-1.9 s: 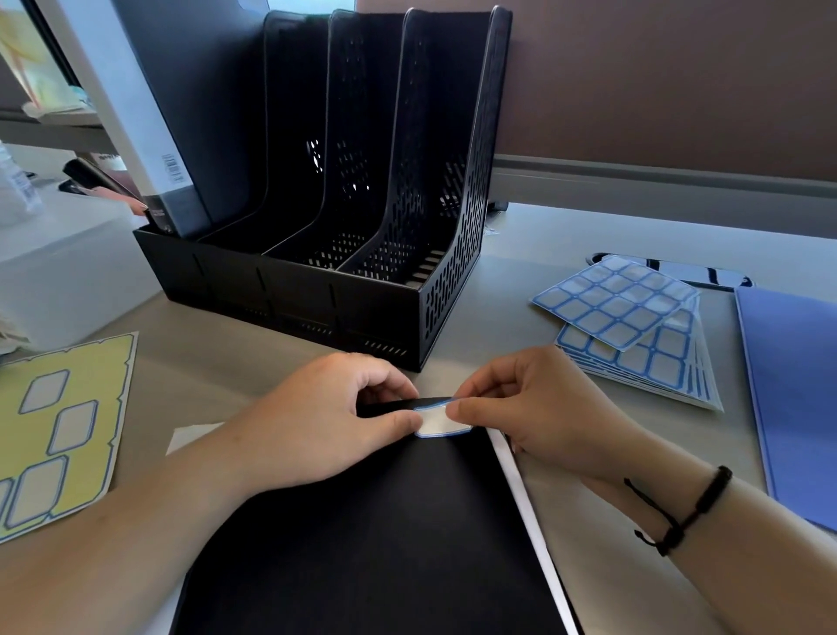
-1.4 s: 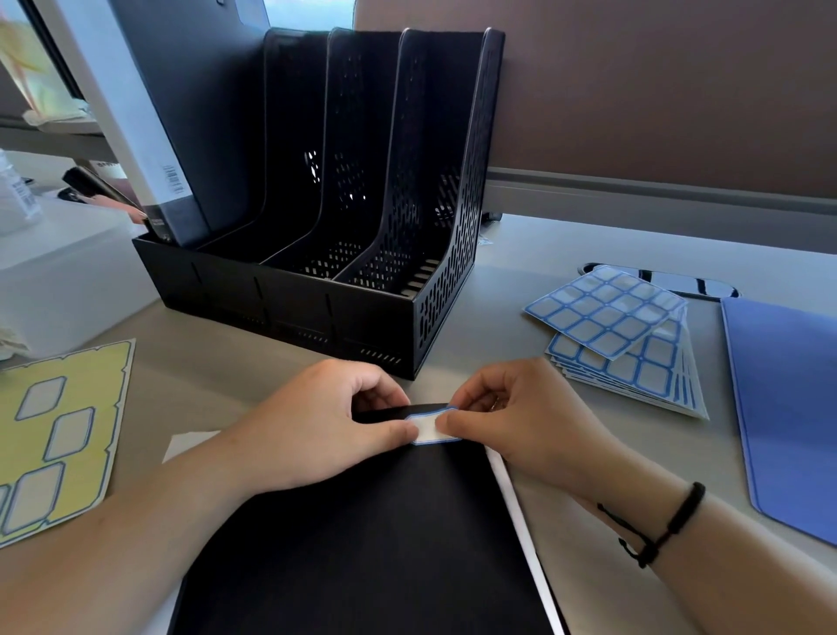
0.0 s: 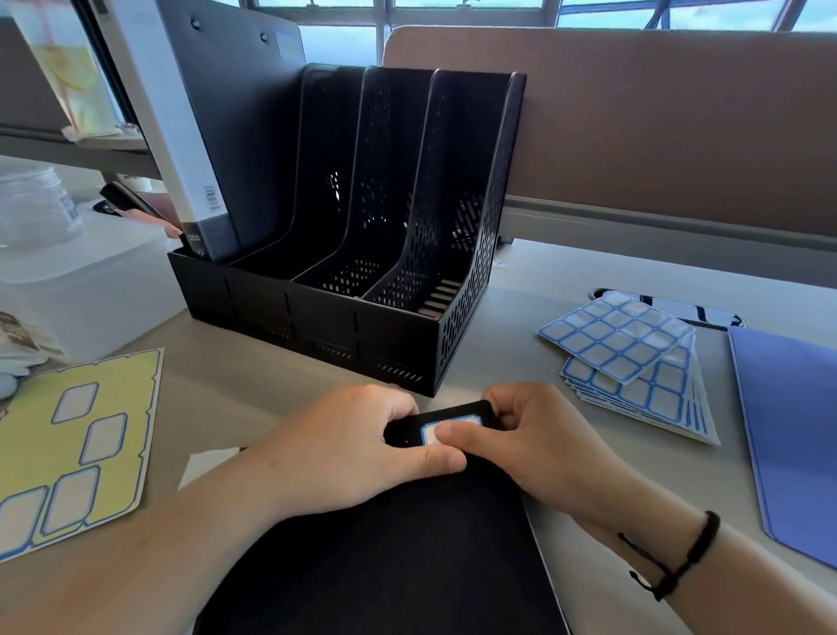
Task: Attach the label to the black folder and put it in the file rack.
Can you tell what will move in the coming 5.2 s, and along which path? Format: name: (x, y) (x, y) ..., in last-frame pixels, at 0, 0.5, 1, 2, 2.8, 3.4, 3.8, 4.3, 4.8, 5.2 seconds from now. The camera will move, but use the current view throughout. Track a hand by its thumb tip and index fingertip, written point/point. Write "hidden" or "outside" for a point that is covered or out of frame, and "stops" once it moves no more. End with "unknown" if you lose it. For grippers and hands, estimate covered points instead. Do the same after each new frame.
black folder: (386, 563) (392, 563) (392, 556) (391, 557) (391, 559) (379, 605) outside outside outside (6, 339)
white label with blue border: (449, 431) (456, 442) (455, 440) (453, 440) (458, 434) (459, 449) (471, 576) outside hidden hidden
left hand: (472, 456)/(415, 453) (457, 422)/(409, 450) (449, 407)/(416, 454) (452, 412)/(409, 452) (454, 427)/(423, 453) (428, 422)/(429, 416) (246, 547)/(182, 590) (172, 615)/(198, 564) outside/(228, 605) outside
right hand: (433, 430)/(475, 451) (447, 409)/(488, 449) (453, 417)/(487, 453) (451, 419)/(481, 452) (443, 440)/(463, 447) (455, 431)/(468, 433) outside/(465, 522) outside/(421, 606) outside/(407, 576) outside/(142, 279)

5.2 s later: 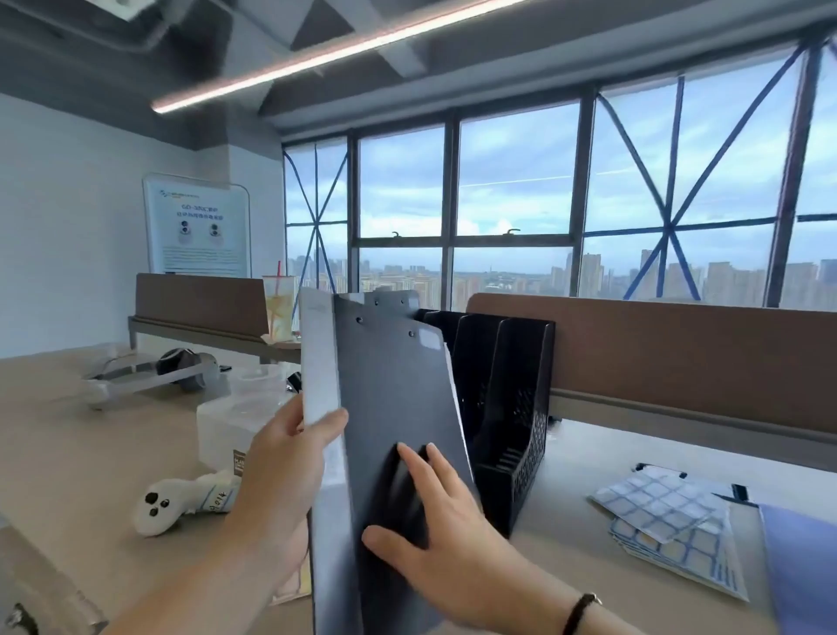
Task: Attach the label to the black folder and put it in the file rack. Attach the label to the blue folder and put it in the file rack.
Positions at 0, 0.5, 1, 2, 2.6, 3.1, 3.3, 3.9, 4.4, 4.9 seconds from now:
black folder: (390, 452) (358, 286) (378, 331) (383, 349) stops
blue folder: (804, 576) (804, 576) (804, 576) (804, 576) (804, 576) outside outside outside outside (687, 614)
white label with blue border: (430, 338) (386, 207) (402, 264) (414, 297) stops
left hand: (347, 411)/(355, 394) (335, 270)/(336, 255) (366, 323)/(358, 306) (392, 394)/(385, 341) (733, 545)/(725, 509) outside outside outside outside (733, 487)/(727, 422)
right hand: (363, 532)/(402, 435) (321, 369)/(357, 285) (351, 398)/(377, 322) (390, 425)/(402, 373) outside outside outside outside outside (721, 547)/(739, 483)

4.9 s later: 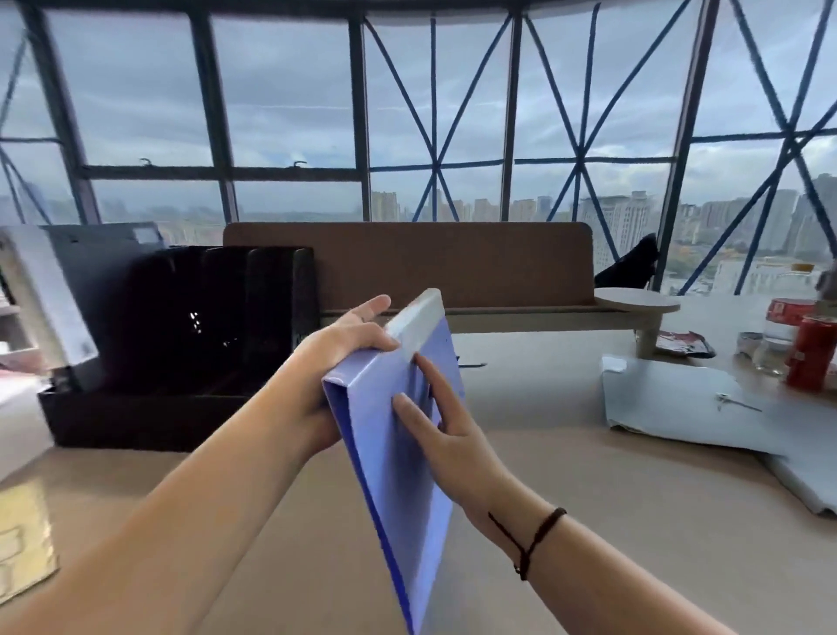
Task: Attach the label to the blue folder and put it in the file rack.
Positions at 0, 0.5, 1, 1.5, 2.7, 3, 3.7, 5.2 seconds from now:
blue folder: (399, 452) (272, 563) (276, 601) (267, 556) stops
white label with blue border: hidden outside outside outside outside outside outside (326, 448)
left hand: (396, 349)/(399, 304) (182, 522)/(173, 482) (186, 573)/(173, 517) outside outside outside outside (276, 444)/(301, 442)
right hand: (391, 393)/(411, 347) (200, 581)/(230, 470) (172, 600)/(191, 512) (151, 579)/(166, 519) outside outside (3, 553)/(9, 548) (332, 448)/(341, 444)

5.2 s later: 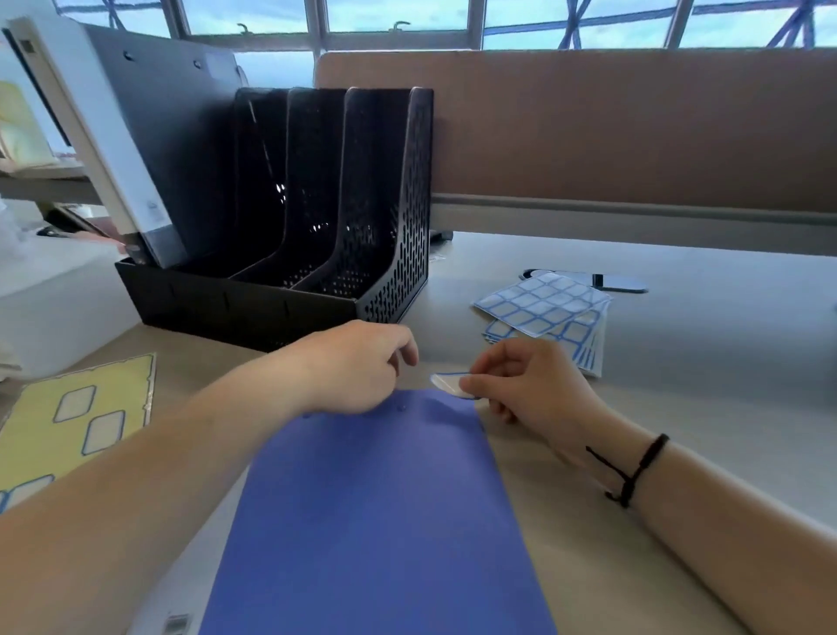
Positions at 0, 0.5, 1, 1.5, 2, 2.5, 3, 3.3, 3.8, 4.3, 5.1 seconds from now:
blue folder: (373, 524) (373, 524) (372, 506) (376, 503) (373, 507) (376, 505) (377, 501) (377, 490) (389, 494) stops
left hand: (384, 364)/(416, 366) (424, 372)/(433, 385) (432, 402)/(440, 392) (432, 405)/(440, 393) (436, 402)/(440, 394) (447, 400)/(435, 395) (448, 399)/(428, 394) (451, 377)/(427, 397) (459, 369)/(405, 397) (467, 411)/(421, 402) (445, 368)/(398, 394)
right hand: (458, 382)/(471, 379) (446, 397)/(464, 389) (449, 404)/(462, 387) (450, 399)/(460, 376) (451, 399)/(461, 376) (449, 403)/(463, 387) (460, 387)/(462, 394) (454, 369)/(456, 376) (459, 375)/(454, 381) (451, 404)/(444, 383) (452, 373)/(451, 403)

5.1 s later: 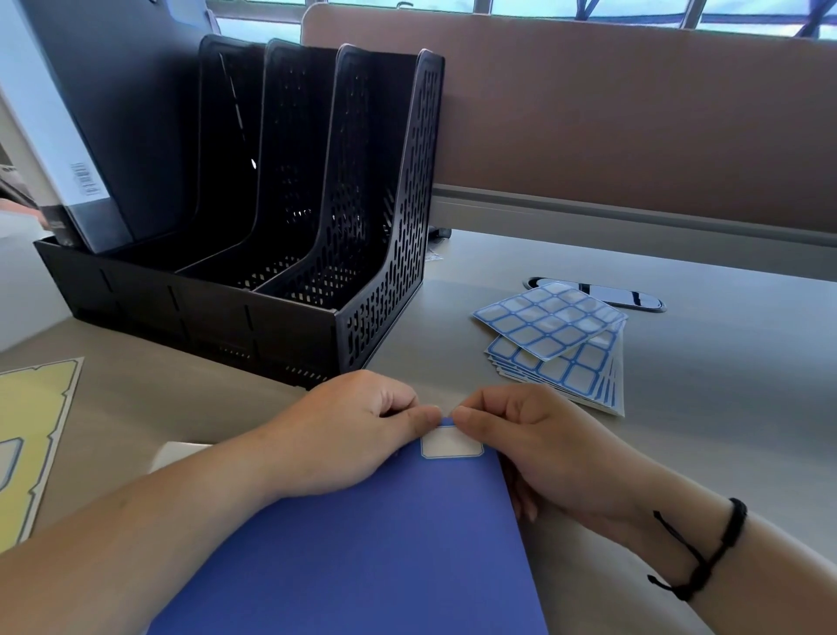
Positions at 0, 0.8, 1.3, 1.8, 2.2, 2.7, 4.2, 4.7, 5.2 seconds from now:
blue folder: (360, 563) (359, 561) (371, 559) (358, 562) (361, 563) (362, 566) outside (66, 403) outside
white label with blue border: (451, 443) (451, 436) (454, 441) (450, 443) (460, 447) (448, 444) (534, 387) outside outside
left hand: (443, 404)/(381, 435) (466, 439)/(406, 447) (467, 412)/(399, 444) (452, 451)/(421, 452) (466, 439)/(406, 448) (453, 413)/(411, 444) outside/(162, 583) outside outside
right hand: (452, 412)/(449, 452) (450, 442)/(437, 432) (455, 453)/(442, 437) (450, 434)/(440, 438) (445, 418)/(450, 446) (447, 440)/(441, 436) (551, 456)/(529, 397) (252, 290)/(297, 184) outside

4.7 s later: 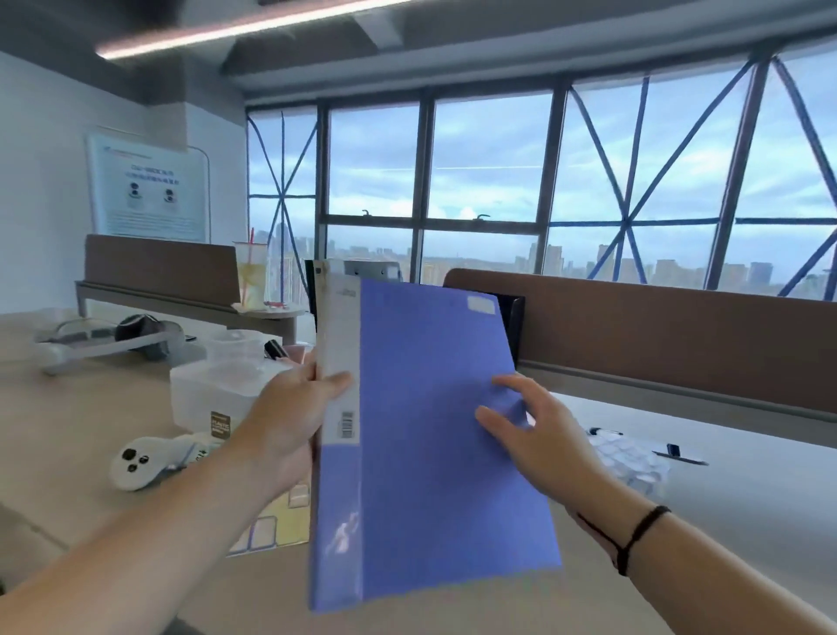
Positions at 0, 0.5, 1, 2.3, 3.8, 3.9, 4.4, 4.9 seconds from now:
blue folder: (425, 439) (320, 262) (343, 267) (360, 296) (378, 257) (384, 269) (382, 316) (394, 310)
white label with blue border: (480, 304) (342, 178) (365, 197) (391, 243) (413, 169) (417, 186) (414, 264) (432, 266)
left hand: (350, 382)/(361, 373) (290, 245)/(290, 247) (323, 264)/(319, 261) (340, 273)/(319, 244) (345, 207)/(322, 158) (354, 227)/(329, 167) (356, 297)/(357, 265) (463, 368)/(461, 341)
right hand: (480, 410)/(488, 378) (311, 328)/(338, 291) (318, 338)/(356, 292) (331, 370)/(350, 333) (353, 350)/(381, 303) (362, 362)/(388, 312) (364, 383)/(374, 356) (463, 405)/(463, 375)

